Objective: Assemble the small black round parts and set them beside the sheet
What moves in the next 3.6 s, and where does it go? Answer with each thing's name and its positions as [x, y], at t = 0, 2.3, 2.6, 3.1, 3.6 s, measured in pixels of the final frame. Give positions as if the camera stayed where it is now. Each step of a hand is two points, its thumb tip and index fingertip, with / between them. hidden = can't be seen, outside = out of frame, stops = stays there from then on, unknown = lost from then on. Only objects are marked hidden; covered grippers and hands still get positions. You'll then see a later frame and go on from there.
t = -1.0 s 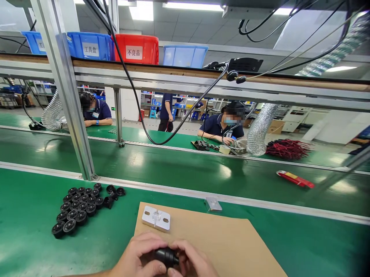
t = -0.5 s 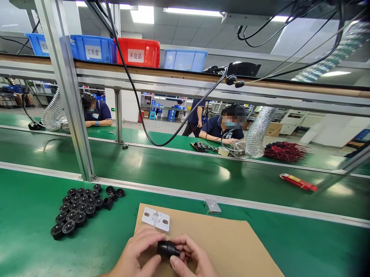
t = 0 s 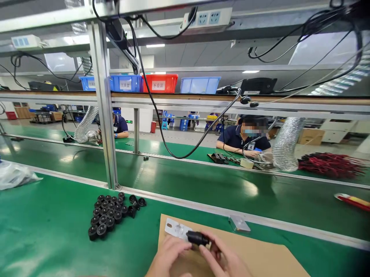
black round assembled part: [197, 238] [190, 211] stops
black round housing with stem: [142, 202] [211, 242] [203, 256] [195, 258] [194, 259]

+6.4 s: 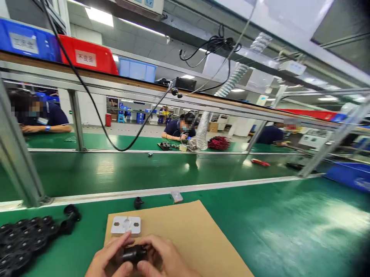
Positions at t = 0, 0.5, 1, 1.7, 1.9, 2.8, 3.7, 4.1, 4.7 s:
black round cap: [129, 255] [130, 253] [150, 204] [142, 204] stops
black round housing with stem: [140, 253] [141, 250] [155, 202] [143, 200] stops
black round cap: hidden hidden hidden hidden hidden [75, 232] [118, 247] [119, 246] [116, 248]
black round housing with stem: [66, 226] [66, 226] [66, 226] [66, 226] [64, 234] [132, 217] [132, 239] [131, 240] [126, 246]
silver slotted metal fixture: [126, 225] [126, 225] [126, 234] [130, 267] stops
left hand: [128, 259]/[132, 234] [126, 265]/[129, 234] [113, 246]/[119, 215] [47, 249]/[61, 225] [50, 258]/[56, 224] [68, 248]/[77, 230] [121, 259]/[122, 245] [122, 257]/[125, 238] [120, 255]/[129, 233]
right hand: [140, 272]/[133, 247] [140, 258]/[138, 244] [153, 204]/[153, 198] [84, 236]/[78, 220] [58, 253]/[67, 228] [128, 223]/[128, 213] [131, 250]/[130, 233] [132, 251]/[128, 235] [126, 256]/[121, 240]

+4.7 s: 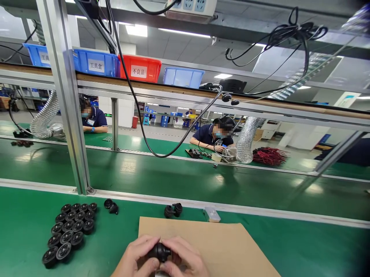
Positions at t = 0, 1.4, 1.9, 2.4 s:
black round cap: [154, 252] [156, 262] [153, 257] [156, 225]
black round housing with stem: [164, 252] hidden hidden [163, 227]
left hand: [159, 261]/[166, 239] [161, 276]/[165, 254] [159, 268]/[162, 248] [148, 251]/[149, 219]

